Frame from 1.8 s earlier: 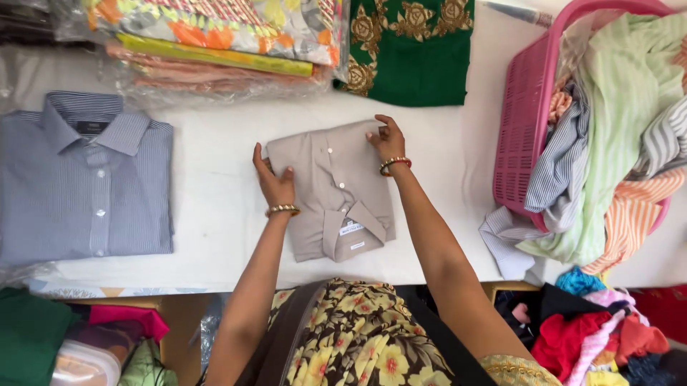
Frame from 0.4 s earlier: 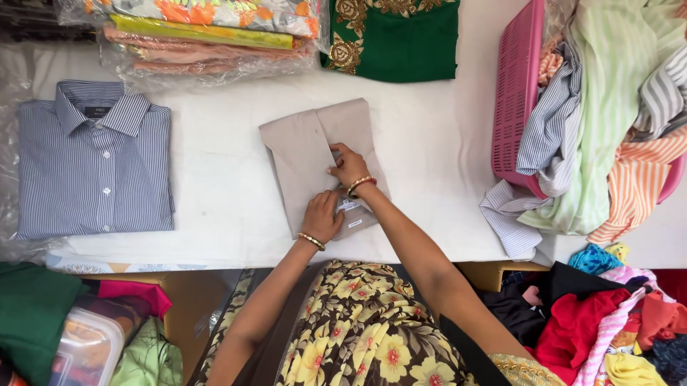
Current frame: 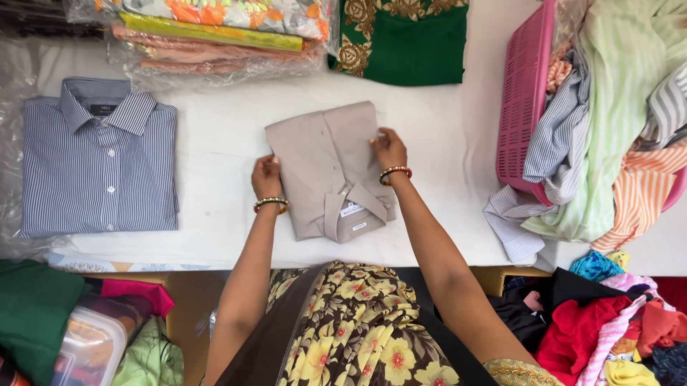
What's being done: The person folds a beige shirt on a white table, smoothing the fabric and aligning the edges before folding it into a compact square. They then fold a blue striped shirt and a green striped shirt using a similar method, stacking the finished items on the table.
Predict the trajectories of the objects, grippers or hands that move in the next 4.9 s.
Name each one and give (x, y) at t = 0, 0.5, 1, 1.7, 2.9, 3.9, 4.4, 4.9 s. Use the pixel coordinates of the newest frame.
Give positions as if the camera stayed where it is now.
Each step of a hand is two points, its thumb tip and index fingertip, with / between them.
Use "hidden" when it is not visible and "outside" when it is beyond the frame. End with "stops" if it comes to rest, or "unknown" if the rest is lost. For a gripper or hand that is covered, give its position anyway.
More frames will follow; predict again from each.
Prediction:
left hand: (276, 158)/(275, 158) (280, 137)/(280, 149) (293, 180)/(265, 161) (299, 220)/(283, 207) (296, 213)/(286, 211) (358, 229)/(371, 206) (326, 190)/(324, 175) (282, 133)/(279, 143)
right hand: (372, 140)/(380, 131) (367, 112)/(370, 119) (384, 149)/(388, 140) (386, 200)/(390, 204) (389, 188)/(387, 179) (385, 202)/(389, 189) (388, 204)/(396, 205) (371, 114)/(378, 113)

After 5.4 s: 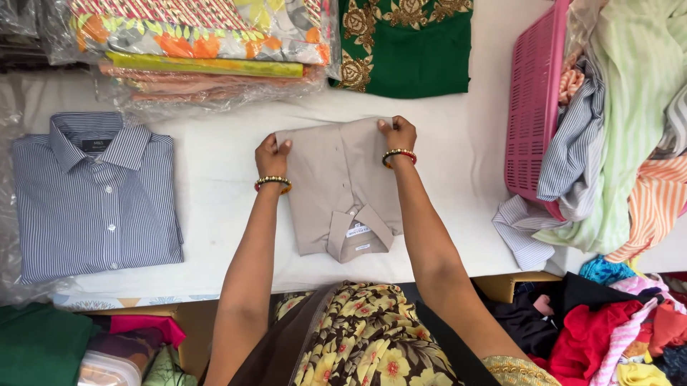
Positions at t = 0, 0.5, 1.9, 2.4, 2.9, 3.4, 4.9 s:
left hand: (288, 141)/(285, 135) (333, 181)/(333, 173) (333, 161)/(330, 157) (330, 162)/(332, 154) (328, 156)/(329, 154) (331, 155)/(329, 155) (327, 157)/(325, 159)
right hand: (378, 121)/(387, 130) (356, 173)/(347, 163) (341, 156)/(338, 150) (339, 151)/(336, 150) (336, 151)/(334, 150) (340, 154)/(335, 150) (335, 162)/(337, 146)

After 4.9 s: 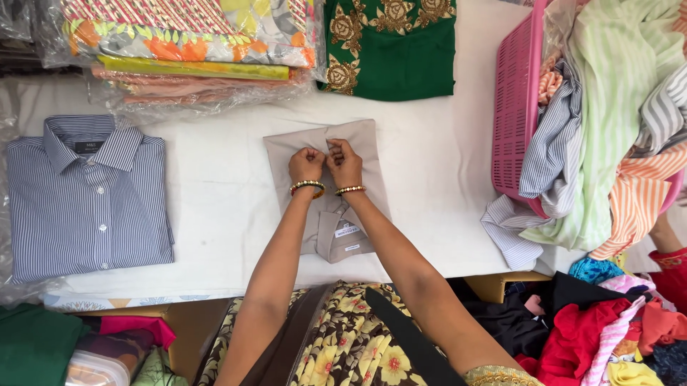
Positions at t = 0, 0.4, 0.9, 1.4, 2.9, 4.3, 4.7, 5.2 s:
beige collared shirt: (326, 189) (326, 190) (328, 189) (334, 186) (333, 186) (342, 189) (236, 218) (144, 234)
left hand: (321, 153)/(318, 156) (319, 155)/(318, 156) (298, 153)/(299, 145) (279, 144)/(265, 129) (293, 228)/(283, 222) (312, 212)/(288, 201) (201, 251)/(190, 227) (129, 275)/(110, 250)
right hand: (328, 157)/(330, 141) (328, 157)/(332, 143) (345, 155)/(348, 140) (371, 124)/(380, 112) (385, 213)/(392, 216) (384, 213)/(382, 199) (303, 215)/(291, 189) (227, 217)/(205, 187)

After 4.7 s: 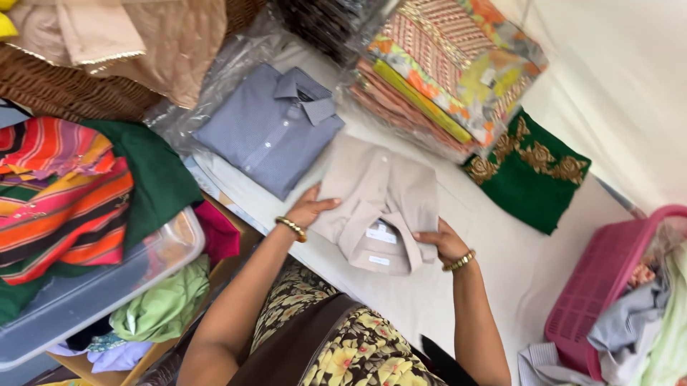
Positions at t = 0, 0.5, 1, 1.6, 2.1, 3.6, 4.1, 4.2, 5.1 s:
beige collared shirt: (378, 202) (333, 164) (415, 233) (433, 219) (433, 219) hidden hidden hidden hidden
blue striped shirt: (270, 131) (270, 131) (270, 131) (270, 131) (295, 152) (416, 222) (417, 221) (416, 222) (412, 231)
left hand: (343, 203)/(335, 186) (297, 179)/(292, 158) (364, 242)/(362, 217) (308, 206)/(296, 208) (280, 184)/(264, 189) (370, 212)/(365, 208) (387, 217)/(379, 206) (387, 221)/(379, 210) (378, 222)/(360, 202)
right hand: (417, 236)/(414, 215) (373, 197)/(371, 171) (424, 290)/(435, 277) (370, 190)/(375, 175) (346, 138)/(357, 134) (445, 263)/(450, 264) (440, 262)/(440, 267) (440, 264)/(445, 266) (435, 268)/(449, 267)

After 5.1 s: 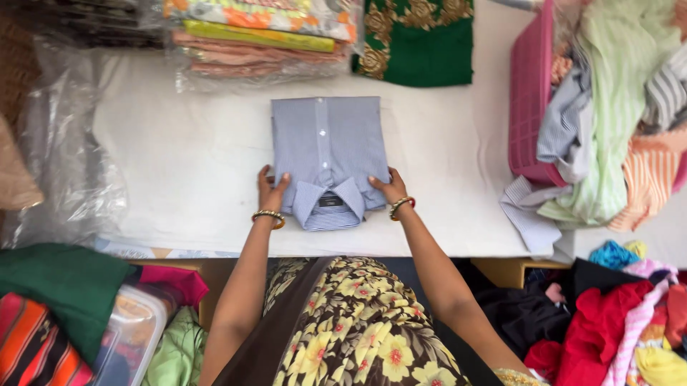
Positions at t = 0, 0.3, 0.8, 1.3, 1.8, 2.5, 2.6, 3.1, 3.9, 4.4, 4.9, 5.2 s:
blue striped shirt: (330, 159) (336, 156) (259, 153) (163, 141) (150, 129) (139, 121) (144, 124) (130, 125) (147, 129) (134, 128) stops
light green striped shirt: (614, 107) (614, 107) (614, 107) (614, 107) (614, 107) (614, 107) (614, 107) (614, 107) (614, 107) (614, 107) (653, 107) (645, 117)
left hand: (289, 174)/(266, 166) (303, 169)/(298, 165) (219, 176)/(210, 144) (134, 163)/(107, 152) (105, 129)/(84, 119) (91, 75)/(81, 78) (94, 75)/(82, 77) (152, 93)/(129, 71) (94, 169)/(77, 142) (203, 161)/(201, 143) (342, 226)/(348, 204) (346, 231)/(351, 208)
right hand: (369, 178)/(385, 167) (381, 174)/(374, 173) (317, 178)/(309, 165) (211, 185)/(214, 168) (210, 147)/(224, 133) (204, 87)/(216, 93) (208, 89)/(220, 95) (173, 120)/(169, 89) (216, 187)/(231, 186) (324, 215)/(318, 198) (609, 163)/(630, 159) (643, 163)/(642, 170)

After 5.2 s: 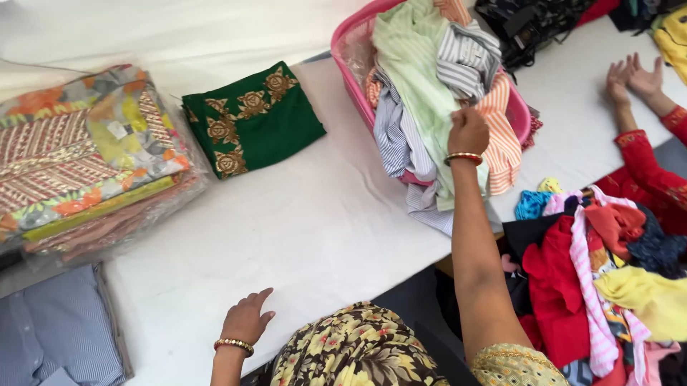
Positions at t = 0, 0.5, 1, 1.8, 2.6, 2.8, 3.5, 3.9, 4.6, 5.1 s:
light green striped shirt: (421, 86) (360, 166) (276, 251) (245, 249) (238, 231) (227, 212) (327, 155) (335, 216) (284, 278) (283, 274)
left hand: (273, 314)/(269, 290) (244, 258)/(263, 244) (201, 274)/(194, 265) (249, 349)/(259, 312) (157, 294)/(160, 277) (104, 238)/(107, 228) (167, 34)/(160, 30) (158, 181)/(178, 175) (247, 268)/(254, 256) (258, 268)/(261, 261)
right hand: (457, 112)/(461, 116) (277, 299)/(287, 307) (333, 260)/(330, 239) (332, 188)/(332, 186) (313, 220)/(296, 211) (354, 155)/(349, 150) (532, 45)/(535, 50) (538, 153)/(534, 150) (293, 247)/(279, 243) (299, 253)/(292, 249)

